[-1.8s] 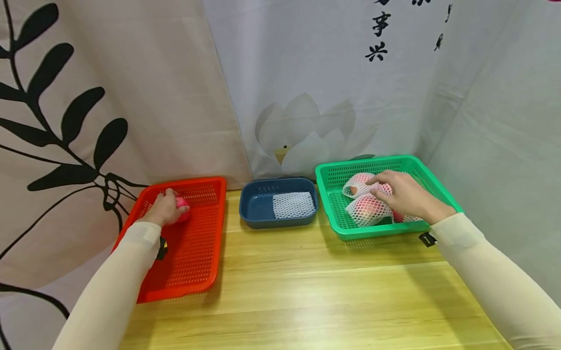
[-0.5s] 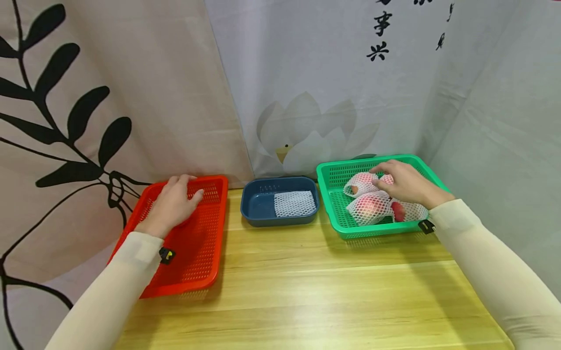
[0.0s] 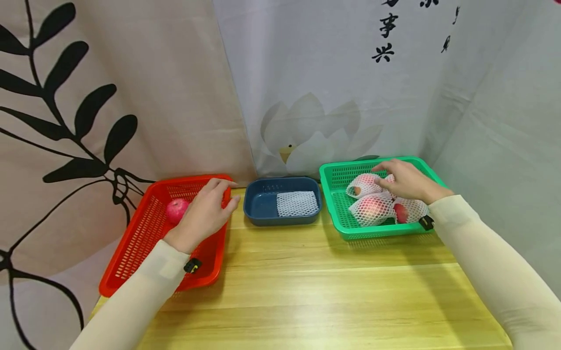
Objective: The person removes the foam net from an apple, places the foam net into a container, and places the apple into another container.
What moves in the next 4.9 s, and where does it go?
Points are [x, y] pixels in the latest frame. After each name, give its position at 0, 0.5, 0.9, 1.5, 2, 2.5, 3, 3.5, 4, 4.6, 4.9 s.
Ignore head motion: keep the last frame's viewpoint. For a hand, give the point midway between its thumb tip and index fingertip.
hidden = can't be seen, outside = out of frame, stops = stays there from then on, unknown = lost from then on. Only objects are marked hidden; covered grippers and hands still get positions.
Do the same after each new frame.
left hand: [233, 192] [268, 203] [292, 208] [319, 215] [333, 210] [337, 205] [336, 204] unknown
right hand: [367, 177] [368, 175] [362, 174] [354, 178] [352, 182] [358, 183] [355, 188] [355, 188] [353, 189] [355, 187] [356, 186]

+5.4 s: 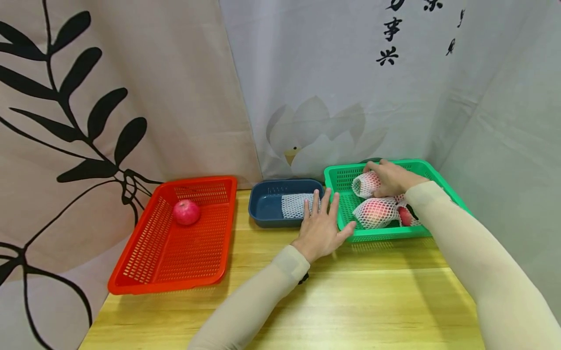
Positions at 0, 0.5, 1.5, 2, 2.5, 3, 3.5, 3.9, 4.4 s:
red-yellow apple: [369, 184] [367, 182] [364, 179] [358, 182] [356, 183] [354, 185] [350, 188] [347, 191] [340, 196]
white foam net: [366, 185] [365, 182] [362, 179] [357, 182] [354, 183] [352, 185] [349, 188] [346, 191] [339, 196]
right hand: [362, 184] [361, 181] [356, 180] [350, 182] [347, 183] [346, 184] [342, 187] [340, 190] [332, 194]

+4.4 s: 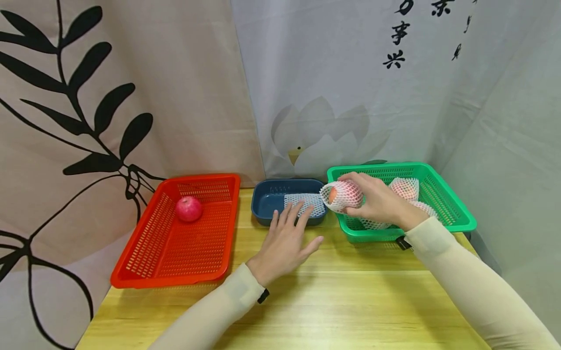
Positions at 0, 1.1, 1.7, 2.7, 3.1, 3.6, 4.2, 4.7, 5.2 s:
red-yellow apple: [344, 196] [321, 215] [309, 234] [302, 251] [302, 242] stops
white foam net: [343, 196] [319, 215] [307, 234] [302, 252] [302, 242] stops
left hand: [312, 220] [292, 225] [285, 235] [286, 242] [286, 239] [287, 231] [287, 229] [284, 230] [282, 232]
right hand: [336, 195] [313, 212] [301, 231] [296, 244] [298, 229] [298, 230] [293, 242] [297, 238] [298, 241]

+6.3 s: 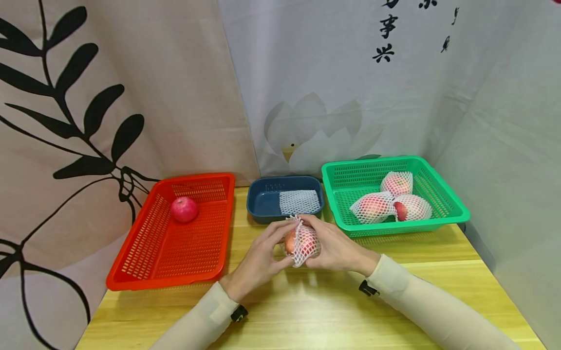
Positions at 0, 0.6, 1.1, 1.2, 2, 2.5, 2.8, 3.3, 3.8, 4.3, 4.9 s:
red-yellow apple: [300, 242] [298, 244] [292, 241] [290, 241] [283, 237] [284, 238] [283, 238] [280, 232] [277, 227] [275, 230] [278, 236]
white foam net: [304, 242] [307, 244] [304, 241] [303, 240] [296, 235] [297, 237] [298, 234] [306, 238] [308, 235] [307, 224] [302, 207]
left hand: [292, 239] [296, 241] [290, 236] [289, 236] [281, 232] [284, 234] [284, 234] [282, 229] [278, 224] [276, 227] [280, 233]
right hand: [295, 238] [295, 237] [297, 236] [297, 237] [303, 234] [294, 237] [296, 234] [298, 230] [305, 228] [308, 217] [305, 201]

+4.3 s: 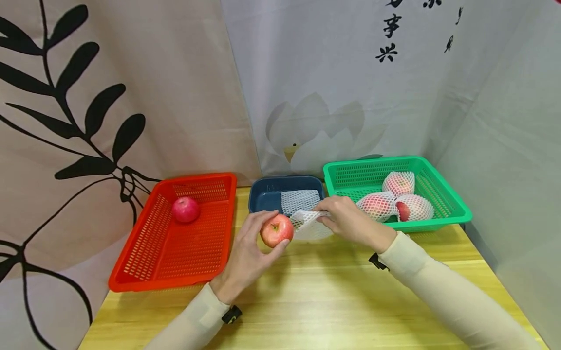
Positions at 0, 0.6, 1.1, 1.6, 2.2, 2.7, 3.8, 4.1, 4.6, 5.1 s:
red-yellow apple: [277, 230] [280, 237] [283, 239] [283, 241] [284, 241] [284, 239] [287, 238] [286, 236] [285, 234] [282, 228]
white foam net: [309, 225] [304, 207] [301, 197] [298, 191] [297, 187] [298, 186] [293, 199] [291, 200] [294, 199] [301, 199]
left hand: [278, 227] [282, 233] [286, 236] [288, 239] [288, 239] [288, 237] [291, 237] [291, 236] [293, 235] [289, 233]
right hand: [310, 217] [307, 201] [303, 189] [296, 182] [294, 177] [297, 176] [291, 206] [290, 207] [288, 199] [296, 201]

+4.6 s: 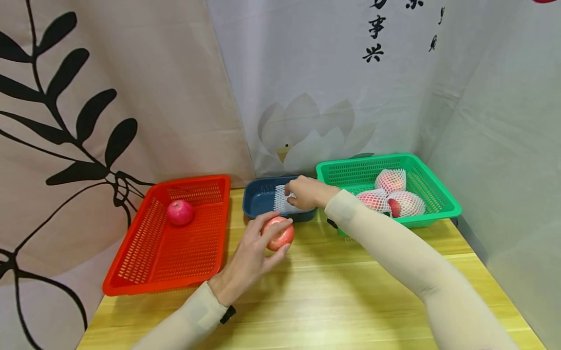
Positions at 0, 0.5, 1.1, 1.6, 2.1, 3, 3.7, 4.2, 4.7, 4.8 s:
red-yellow apple: [278, 233] [274, 227] [259, 216] [240, 209] [221, 201] [205, 195] [205, 198] [209, 203] [208, 208] [208, 208]
left hand: [286, 234] [282, 232] [265, 221] [246, 211] [227, 200] [210, 190] [210, 195] [213, 200] [212, 195] [212, 193]
right hand: [281, 199] [289, 201] [302, 202] [312, 201] [322, 202] [335, 198] [343, 194] [352, 189] [357, 184] [358, 183]

